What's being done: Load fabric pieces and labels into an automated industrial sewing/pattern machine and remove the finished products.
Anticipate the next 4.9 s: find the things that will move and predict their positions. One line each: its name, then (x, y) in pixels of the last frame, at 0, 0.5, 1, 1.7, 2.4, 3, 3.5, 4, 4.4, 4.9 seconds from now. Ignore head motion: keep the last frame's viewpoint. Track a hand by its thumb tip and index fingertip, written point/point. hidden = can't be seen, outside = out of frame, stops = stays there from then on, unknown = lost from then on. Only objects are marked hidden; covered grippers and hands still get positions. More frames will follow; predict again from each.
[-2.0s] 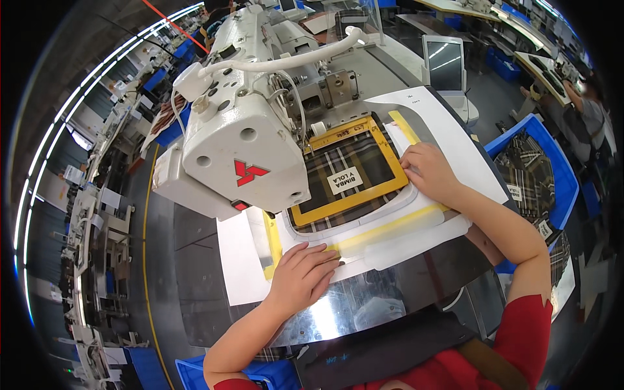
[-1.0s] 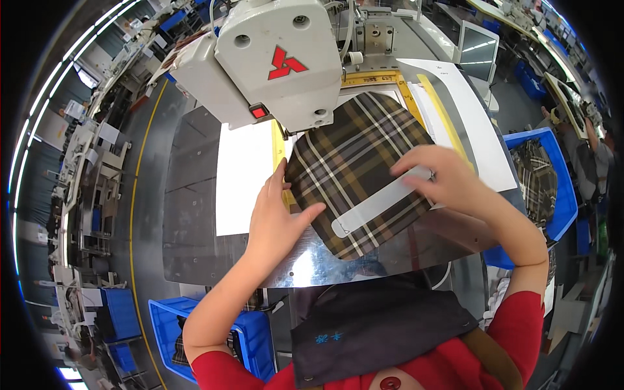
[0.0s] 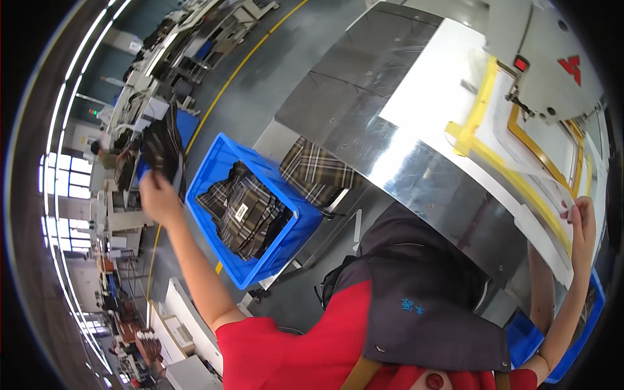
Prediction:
plaid panel with sewn labelled pocket: (162, 146) (247, 181) stops
thin white reinforcement strip: (539, 188) (542, 192) (549, 191) (529, 134) (544, 152) stops
stack of white strips: (541, 244) (541, 244) (541, 244) (541, 244) (541, 244) (541, 244) (491, 222) (474, 212) (459, 205) (458, 207)
plain plaid fabric panel: (317, 171) (317, 171) hidden hidden hidden hidden (300, 178) (307, 179) (286, 163) (372, 130)
left hand: (156, 171)/(150, 169) (341, 115)/(345, 106) (510, 187)/(502, 185) (500, 179)/(514, 148) (492, 251)/(522, 237) (412, 142)/(424, 124) (336, 169)/(331, 161) (339, 175)/(338, 175) (242, 120)/(251, 114) (418, 115)/(409, 110)
right hand: (574, 207)/(571, 207) (561, 213)/(565, 209) (553, 230)/(559, 209) (518, 152)/(523, 156) (559, 176)/(564, 179) (565, 274)/(567, 271) (510, 254)/(518, 233) (497, 242)/(498, 230) (478, 241)/(480, 228) (467, 236)/(466, 225)

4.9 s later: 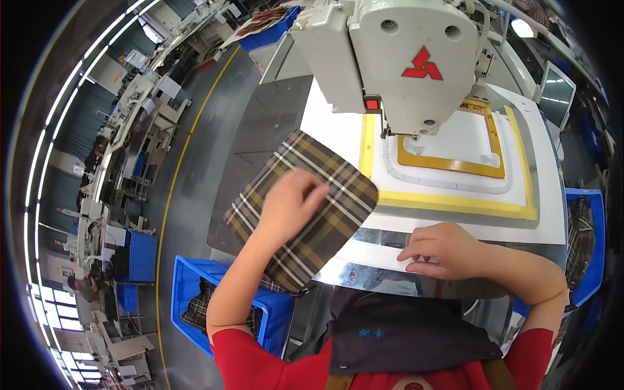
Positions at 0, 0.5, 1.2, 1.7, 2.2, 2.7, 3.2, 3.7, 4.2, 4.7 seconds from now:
stack of white strips: (385, 258) (394, 269) stops
plain plaid fabric panel: (300, 210) (319, 200) (337, 192) (342, 178) (420, 168) (446, 175) (444, 143) (466, 137) stops
left hand: (324, 189)/(316, 187) (322, 142)/(319, 136) (340, 135)/(335, 122) (344, 124)/(344, 106) (334, 124)/(331, 111) (358, 124)/(358, 112) (351, 110)/(350, 103) (400, 225)/(409, 188) (396, 224)/(405, 190) (399, 226)/(406, 197)
right hand: (411, 272)/(406, 262) (369, 201)/(351, 191) (369, 201)/(360, 193) (386, 204)/(372, 184) (466, 206)/(456, 186) (497, 133)/(496, 130) (486, 97)/(487, 91) (474, 223)/(480, 199) (470, 222)/(480, 195) (471, 228)/(485, 201)

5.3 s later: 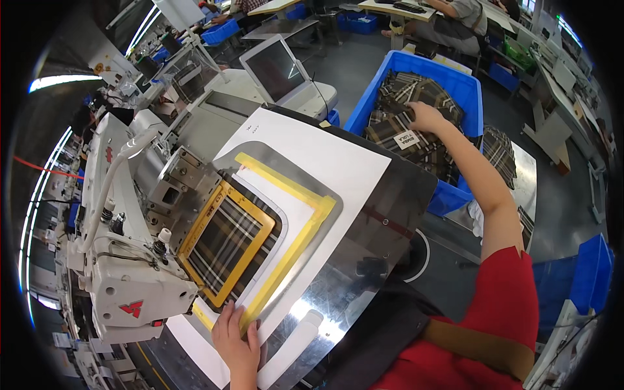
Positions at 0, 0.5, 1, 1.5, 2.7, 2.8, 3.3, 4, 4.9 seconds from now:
plain plaid fabric panel: (228, 244) (225, 249) (234, 284) (240, 273) stops
plaid pocket piece with label: (402, 135) (394, 128) (246, 203) (227, 248) (228, 237) (229, 236) (226, 234) (228, 236) (250, 268)
left hand: (253, 325)/(240, 310) (254, 326)/(241, 312) (254, 323)/(240, 309) (204, 284)/(195, 269) (210, 278)/(200, 266) (209, 276)/(200, 263) (204, 269)/(198, 256) (200, 253)/(196, 240) (212, 294)/(202, 283)
right hand: (409, 127)/(407, 103) (397, 105)/(396, 99) (240, 135)/(240, 131) (211, 205)/(207, 203) (242, 291)/(229, 289) (241, 290)/(230, 287) (242, 285)/(231, 281) (245, 283)/(236, 278) (240, 278)/(224, 272)

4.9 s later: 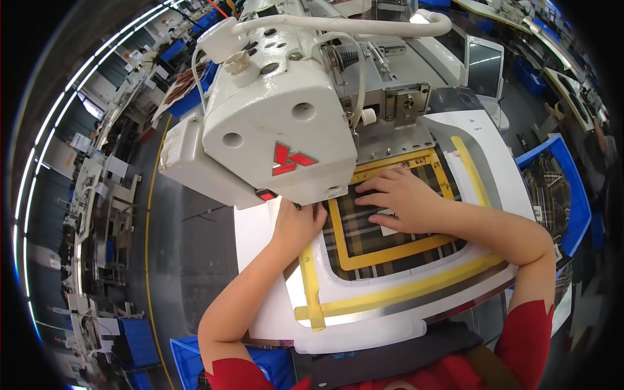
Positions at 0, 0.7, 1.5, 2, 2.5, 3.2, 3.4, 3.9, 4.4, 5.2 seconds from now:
plaid pocket piece with label: (385, 216) (392, 205) (393, 206) (389, 208) (385, 211) (376, 211) (374, 214) (378, 204) (376, 207) hidden
left hand: (319, 208)/(317, 191) (360, 241)/(362, 213) (359, 241)/(363, 215) (362, 239)/(363, 212) (398, 228)/(396, 198) (398, 224)/(396, 196) (395, 225)/(397, 198) (398, 257)/(400, 233) (396, 260)/(400, 234) (382, 238)/(383, 209)
right hand: (374, 219)/(361, 201) (429, 199)/(425, 177) (430, 201)/(426, 179) (424, 205)/(420, 181) (416, 210)/(412, 186) (411, 216)/(405, 195) (424, 247)/(416, 229) (424, 248)/(419, 232) (422, 243)/(417, 232) (411, 213)/(406, 204)

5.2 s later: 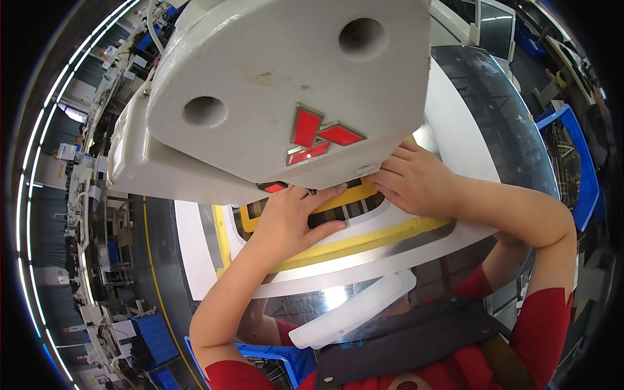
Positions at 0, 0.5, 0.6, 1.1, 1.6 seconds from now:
stack of white strips: (355, 312) (355, 312) (355, 312) (350, 297) (364, 261)
left hand: (343, 225)/(342, 186) (334, 218)/(299, 207) (330, 218)/(302, 200) (363, 338)/(385, 312) (362, 310)/(390, 297)
right hand: (381, 190)/(373, 179) (375, 177)/(368, 170) (373, 181)/(366, 175) (355, 195)/(351, 161) (389, 186)/(378, 146)

